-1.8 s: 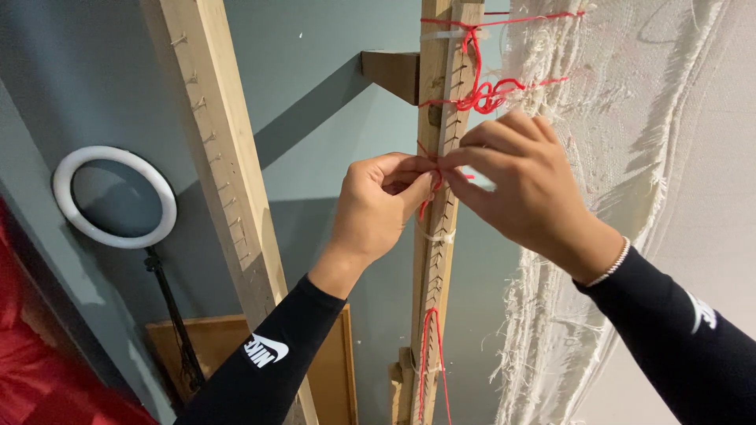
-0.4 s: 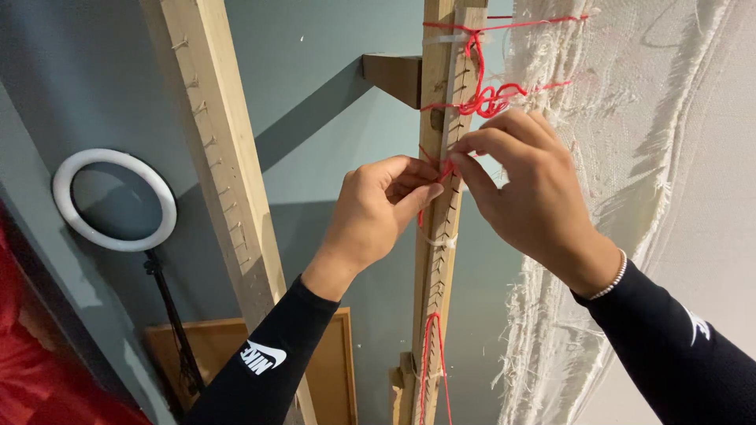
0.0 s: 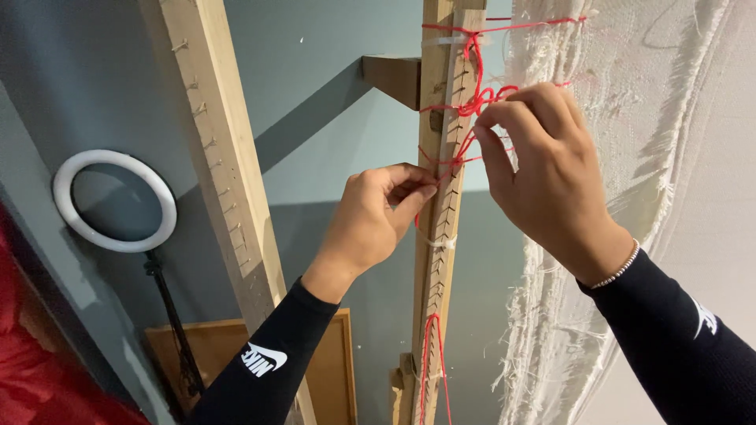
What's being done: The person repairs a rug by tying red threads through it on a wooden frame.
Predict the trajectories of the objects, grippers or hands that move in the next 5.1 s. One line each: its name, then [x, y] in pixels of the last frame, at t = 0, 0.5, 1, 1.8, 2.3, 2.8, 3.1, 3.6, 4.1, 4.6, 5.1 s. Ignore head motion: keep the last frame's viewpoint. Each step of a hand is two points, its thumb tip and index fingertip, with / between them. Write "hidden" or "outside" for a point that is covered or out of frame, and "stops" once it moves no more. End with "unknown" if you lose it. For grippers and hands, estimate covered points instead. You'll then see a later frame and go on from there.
red thread: [455, 163] [425, 179] [447, 166] [457, 163] [450, 169] stops
left hand: [430, 187]/[433, 181] [427, 190]/[428, 182] [429, 181]/[433, 184] [437, 183]/[437, 186] [431, 175]/[431, 173] [443, 172]/[440, 161] [439, 176]/[438, 159] [438, 179]/[439, 167] [435, 173]/[435, 160] [440, 183]/[439, 160] [439, 178]/[437, 160]
right hand: [484, 128]/[492, 125] [431, 199]/[416, 169] [491, 159]/[495, 153] [476, 198]/[476, 190] [476, 178]/[477, 170] [468, 169]/[468, 157] [460, 189]/[466, 158] [463, 175]/[466, 168] [453, 169]/[456, 163] [452, 174]/[456, 154] [468, 171]/[467, 154]

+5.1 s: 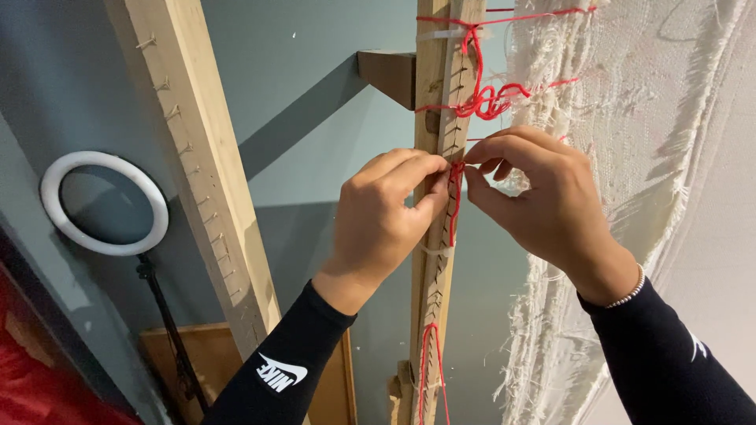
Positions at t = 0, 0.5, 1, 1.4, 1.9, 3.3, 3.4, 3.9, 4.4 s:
right hand: [473, 174]/[472, 157] [459, 174]/[466, 156] [463, 176]/[474, 162] [454, 174]/[462, 160] [460, 174]/[468, 159] [460, 169]/[457, 155] [459, 169]/[458, 154] [463, 184]/[450, 174] [475, 176]/[473, 158]

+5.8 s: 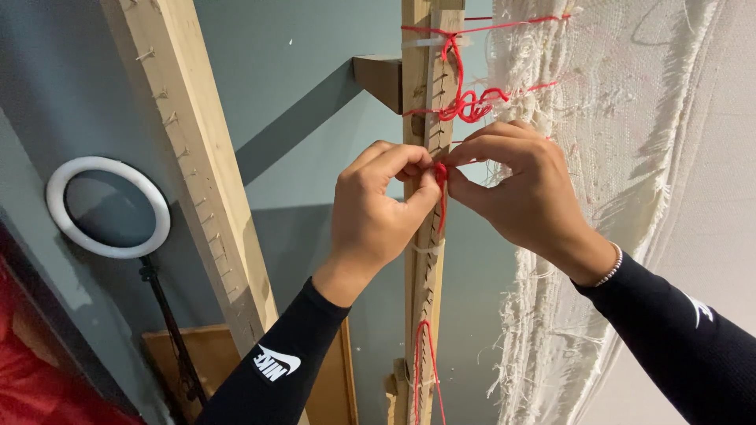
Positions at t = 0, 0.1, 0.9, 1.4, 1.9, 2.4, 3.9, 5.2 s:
left hand: [430, 173]/[429, 162] [430, 174]/[429, 163] [430, 173]/[430, 156] [435, 173]/[433, 159] [419, 167]/[413, 163] [425, 171]/[426, 157] [422, 168]/[414, 161] [422, 167]/[414, 166]
right hand: [448, 179]/[452, 161] [450, 181]/[451, 160] [471, 156]/[471, 143] [472, 162]/[463, 156] [450, 182]/[445, 164] [448, 178]/[449, 163] [450, 180]/[451, 163] [455, 177]/[463, 166]

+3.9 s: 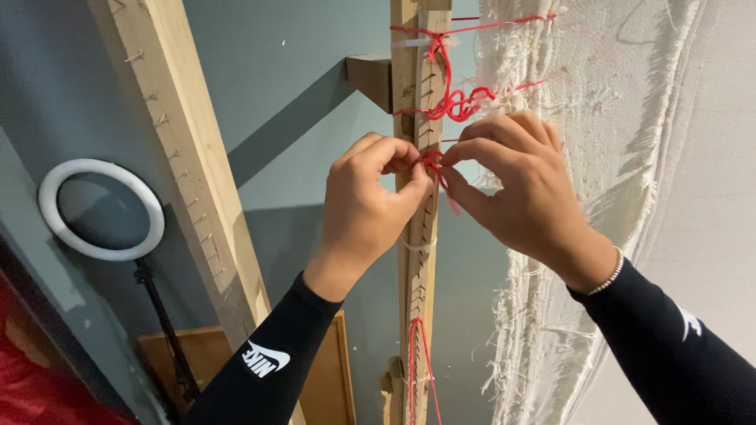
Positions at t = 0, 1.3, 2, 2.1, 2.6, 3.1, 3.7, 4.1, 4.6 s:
left hand: [423, 167]/[414, 160] [422, 166]/[415, 165] [433, 170]/[431, 146] [437, 168]/[436, 146] [437, 168]/[436, 160] [399, 140]/[403, 146] [418, 168]/[412, 157] [413, 163]/[401, 170] [411, 161]/[405, 175]
right hand: [451, 179]/[452, 162] [456, 175]/[463, 165] [457, 175]/[458, 157] [455, 173]/[460, 160] [457, 179]/[463, 166] [466, 184]/[464, 181] [452, 182]/[465, 164] [470, 172]/[474, 167] [439, 180]/[447, 160]

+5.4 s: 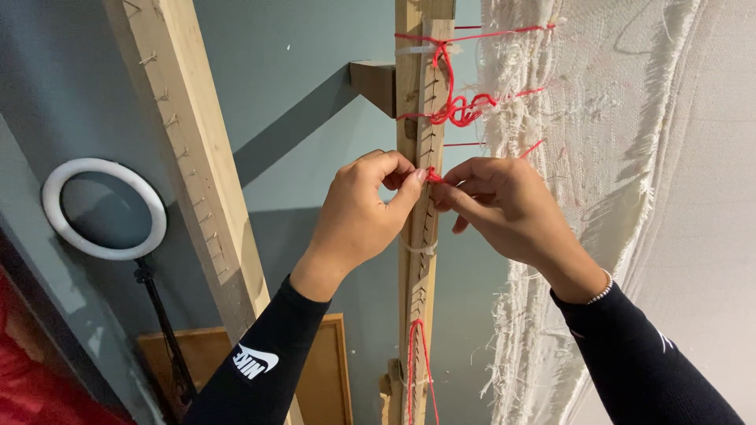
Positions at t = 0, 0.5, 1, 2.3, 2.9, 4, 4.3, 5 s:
red thread: [432, 176] [441, 188] [441, 181] [430, 176] [434, 174] [438, 170] stops
left hand: [422, 173]/[412, 179] [425, 192]/[423, 175] [431, 184]/[437, 174] [370, 140]/[374, 172] [355, 146]/[351, 178] [371, 145]/[371, 165] [430, 170]/[415, 168] [432, 181]/[417, 179]
right hand: [442, 189]/[439, 193] [456, 204]/[458, 193] [456, 192]/[455, 184] [471, 192]/[462, 191] [487, 164]/[481, 169] [475, 191]/[481, 182] [450, 184]/[473, 184] [453, 182]/[473, 179]

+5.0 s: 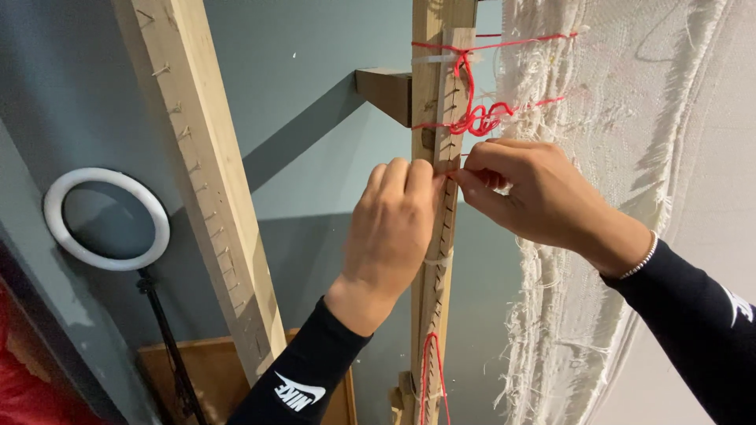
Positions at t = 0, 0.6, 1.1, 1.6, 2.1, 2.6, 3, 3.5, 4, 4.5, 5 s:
left hand: [441, 185]/[426, 183] [437, 176]/[412, 202] [445, 175]/[413, 204] [439, 183]/[404, 211] [448, 179]/[407, 218] [444, 183]/[400, 212] [445, 188]/[405, 218] [442, 186]/[399, 212] [442, 186]/[397, 213] [436, 190]/[415, 210] [433, 190]/[404, 217]
right hand: [462, 186]/[481, 182] [472, 187]/[492, 187] [471, 183]/[498, 189] [475, 184]/[494, 192] [476, 193]/[494, 201] [470, 190]/[489, 196] [470, 191]/[478, 197] [471, 190]/[482, 195] [460, 203]/[472, 207] [477, 225]/[451, 187] [472, 189]/[472, 177]

